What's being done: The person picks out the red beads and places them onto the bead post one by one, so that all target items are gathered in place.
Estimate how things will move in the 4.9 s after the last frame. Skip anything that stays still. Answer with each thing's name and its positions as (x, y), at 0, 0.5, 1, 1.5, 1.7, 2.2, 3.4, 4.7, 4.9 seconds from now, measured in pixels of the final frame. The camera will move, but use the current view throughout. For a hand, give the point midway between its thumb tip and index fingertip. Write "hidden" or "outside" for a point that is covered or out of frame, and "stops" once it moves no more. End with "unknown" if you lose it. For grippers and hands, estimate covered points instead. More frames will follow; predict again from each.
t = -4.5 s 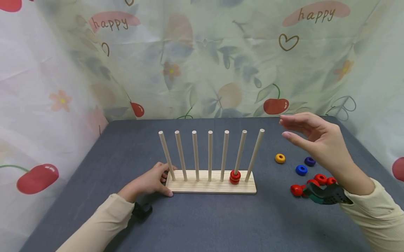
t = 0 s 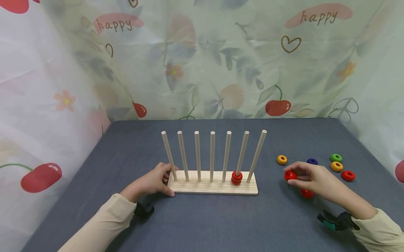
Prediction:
red wooden bead: (290, 176) (287, 172) (287, 165) (285, 161) (285, 158) (289, 149) (291, 134) (271, 122) (267, 122)
right hand: (282, 175) (280, 171) (280, 165) (279, 160) (281, 158) (285, 150) (287, 134) (267, 122) (264, 123)

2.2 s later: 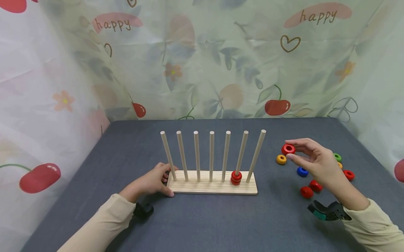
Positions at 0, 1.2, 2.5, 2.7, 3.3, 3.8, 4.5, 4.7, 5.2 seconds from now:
red wooden bead: (288, 149) (290, 133) (270, 122) (266, 122) (256, 124) (251, 127) (249, 128) stops
right hand: (284, 150) (286, 133) (267, 122) (263, 123) (254, 125) (250, 127) (248, 129) stops

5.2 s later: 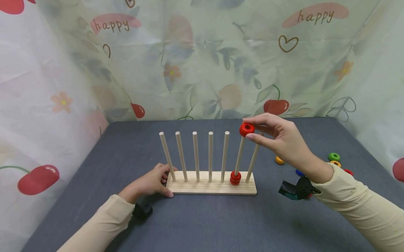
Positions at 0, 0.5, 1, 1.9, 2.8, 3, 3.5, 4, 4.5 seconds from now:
red wooden bead: (247, 130) (246, 129) (246, 130) (236, 171) stops
right hand: (245, 130) (245, 130) (244, 131) (244, 133) (246, 132) (247, 131) (255, 129) (271, 130) (285, 141)

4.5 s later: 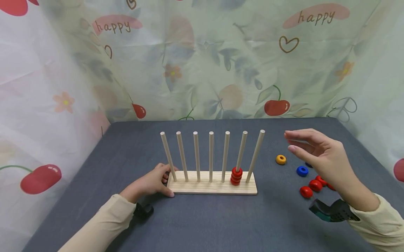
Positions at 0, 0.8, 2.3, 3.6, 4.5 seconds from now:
right hand: (285, 141) (304, 161) (297, 186) stops

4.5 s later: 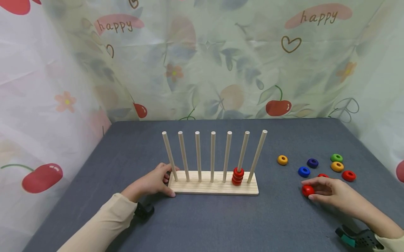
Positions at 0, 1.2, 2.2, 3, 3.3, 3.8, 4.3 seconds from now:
red wooden bead: (308, 190) (306, 183) (305, 169) (300, 157) (297, 154) (296, 149) (292, 143)
right hand: (300, 188) (297, 179) (299, 166) (294, 155) (291, 153) (290, 148) (287, 143)

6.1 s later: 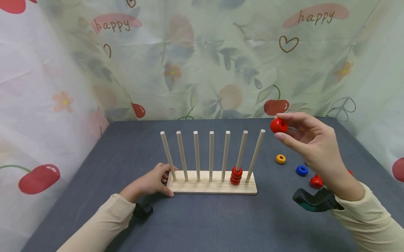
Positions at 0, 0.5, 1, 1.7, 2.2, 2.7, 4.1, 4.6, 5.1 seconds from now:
red wooden bead: (279, 126) (268, 125) (263, 123) (258, 122) (254, 123) (250, 125) (245, 133) (245, 134) (237, 166)
right hand: (276, 127) (266, 127) (260, 124) (255, 123) (252, 124) (248, 127) (243, 135) stops

